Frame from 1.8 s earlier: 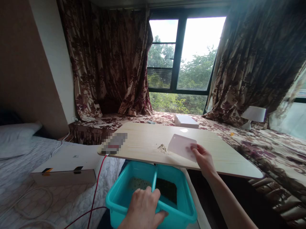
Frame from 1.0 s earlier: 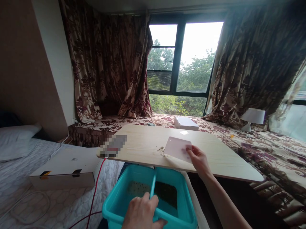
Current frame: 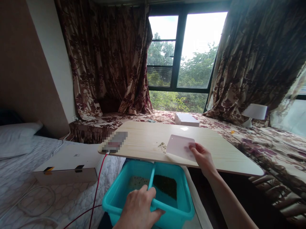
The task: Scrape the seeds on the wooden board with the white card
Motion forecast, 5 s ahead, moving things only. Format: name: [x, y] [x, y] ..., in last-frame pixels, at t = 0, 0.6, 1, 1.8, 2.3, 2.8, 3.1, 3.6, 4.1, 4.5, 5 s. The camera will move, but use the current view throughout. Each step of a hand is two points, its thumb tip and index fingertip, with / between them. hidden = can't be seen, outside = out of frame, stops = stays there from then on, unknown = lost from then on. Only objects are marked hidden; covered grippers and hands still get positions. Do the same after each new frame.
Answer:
white plastic card: [181, 147] [180, 148] [179, 149] [179, 153] [180, 147] [179, 147] [178, 147] [178, 147] [172, 146] [170, 153] [190, 144]
teal two-compartment plastic tub: [150, 191] [149, 191] [149, 191] [150, 189] [149, 190] [150, 190] [149, 190] [149, 190] [147, 190] [140, 189] [162, 192]
left hand: [158, 209]/[153, 203] [158, 207]/[153, 203] [158, 209]/[153, 204] [155, 209]/[153, 203] [156, 210]/[153, 203] [156, 210]/[154, 204] [156, 210]/[154, 204] [156, 210]/[154, 205] [154, 207]/[151, 203] [149, 198]/[144, 198] [175, 221]/[165, 206]
right hand: [189, 145]/[187, 143] [188, 145]/[186, 144] [188, 146]/[186, 144] [188, 149]/[186, 148] [188, 145]/[186, 144] [187, 145]/[185, 143] [186, 145]/[184, 143] [186, 145]/[184, 143] [179, 144]/[178, 143] [179, 148]/[177, 148] [199, 143]/[197, 142]

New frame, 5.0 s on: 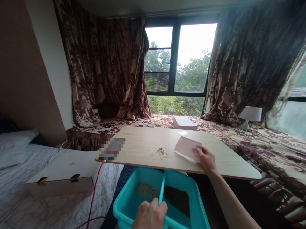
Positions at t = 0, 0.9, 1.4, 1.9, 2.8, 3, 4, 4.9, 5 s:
white plastic card: [188, 149] [186, 149] [186, 148] [186, 148] [186, 146] [186, 147] [181, 157] [177, 158] [175, 159]
left hand: outside/[164, 215] [168, 225]/[165, 213] unknown
right hand: [197, 147]/[195, 146] [194, 149]/[193, 152] [194, 149]/[194, 153] [194, 148]/[193, 152] [192, 150]/[192, 148] [192, 150]/[192, 148] [189, 161]/[188, 159] [185, 161]/[184, 158] [185, 161]/[183, 158]

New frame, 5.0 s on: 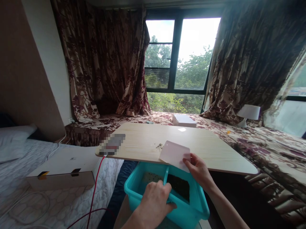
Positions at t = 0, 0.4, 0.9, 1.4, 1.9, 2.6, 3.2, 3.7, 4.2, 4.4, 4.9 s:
white plastic card: [175, 155] [173, 154] [174, 153] [182, 143] [176, 144] [178, 146] [177, 148] [175, 147] [178, 147] [176, 148] [175, 152]
teal two-compartment plastic tub: [164, 190] [164, 190] [164, 191] [153, 187] [153, 189] [152, 189] [151, 190] [149, 189] [146, 188] stops
left hand: [175, 205]/[168, 196] [174, 206]/[168, 196] [174, 206]/[168, 195] [160, 211]/[157, 200] [158, 214]/[156, 202] [157, 213]/[154, 204] [156, 214]/[153, 205] [154, 211]/[151, 203] [151, 210]/[149, 201] stops
right hand: [184, 157]/[183, 154] [182, 155]/[181, 153] [181, 157]/[180, 154] [190, 145]/[188, 144] [184, 145]/[183, 146] [186, 148]/[184, 147] [186, 149]/[184, 149] [184, 148]/[182, 147] [185, 148]/[184, 148] [184, 148]/[182, 148] [183, 150]/[181, 150]

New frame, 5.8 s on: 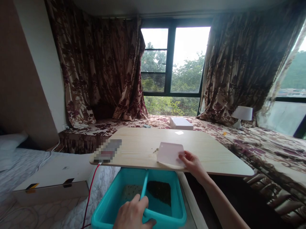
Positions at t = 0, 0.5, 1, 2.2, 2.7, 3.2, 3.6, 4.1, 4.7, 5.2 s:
white plastic card: [171, 154] [172, 151] [173, 152] [171, 150] [169, 150] [163, 155] [181, 151] [181, 153] [177, 151] [179, 156]
teal two-compartment plastic tub: [142, 198] [141, 198] [143, 197] [139, 200] [140, 200] [139, 198] [146, 195] [170, 199] [171, 197] [170, 193]
left hand: [147, 221]/[145, 213] [147, 221]/[146, 213] [145, 221]/[146, 213] [146, 220]/[143, 212] [146, 218]/[144, 211] [145, 219]/[142, 212] [153, 215]/[150, 206] [167, 211]/[172, 215] [170, 210]/[172, 215] [170, 207]/[172, 206]
right hand: [179, 154]/[178, 155] [180, 151]/[179, 152] [180, 151]/[179, 152] [177, 150]/[177, 151] [177, 150]/[176, 151] [171, 155]/[170, 156] [189, 154]/[188, 153] [189, 156]/[188, 155] [184, 154]/[183, 154] [188, 159]/[186, 159]

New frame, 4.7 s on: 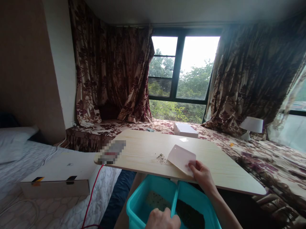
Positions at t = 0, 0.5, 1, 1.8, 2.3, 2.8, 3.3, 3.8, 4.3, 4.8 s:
white plastic card: [182, 159] [184, 164] [179, 171] [178, 164] [185, 158] [175, 153] [182, 157] [181, 159] stops
teal two-compartment plastic tub: [173, 207] [172, 203] [172, 204] [171, 205] [154, 207] [150, 204] [148, 202] [147, 204] stops
left hand: [172, 222]/[174, 227] [172, 218]/[174, 217] outside/[174, 215] outside/[174, 216] outside/[157, 217] outside/[152, 219] outside/[148, 219] outside/[149, 221] stops
right hand: [189, 162]/[188, 162] [193, 168]/[191, 168] [189, 173]/[187, 171] [185, 167]/[184, 167] [192, 163]/[191, 161] [182, 155]/[181, 156] [190, 160]/[188, 160] [189, 161]/[188, 161] [189, 161]/[187, 162] [190, 163]/[188, 163]

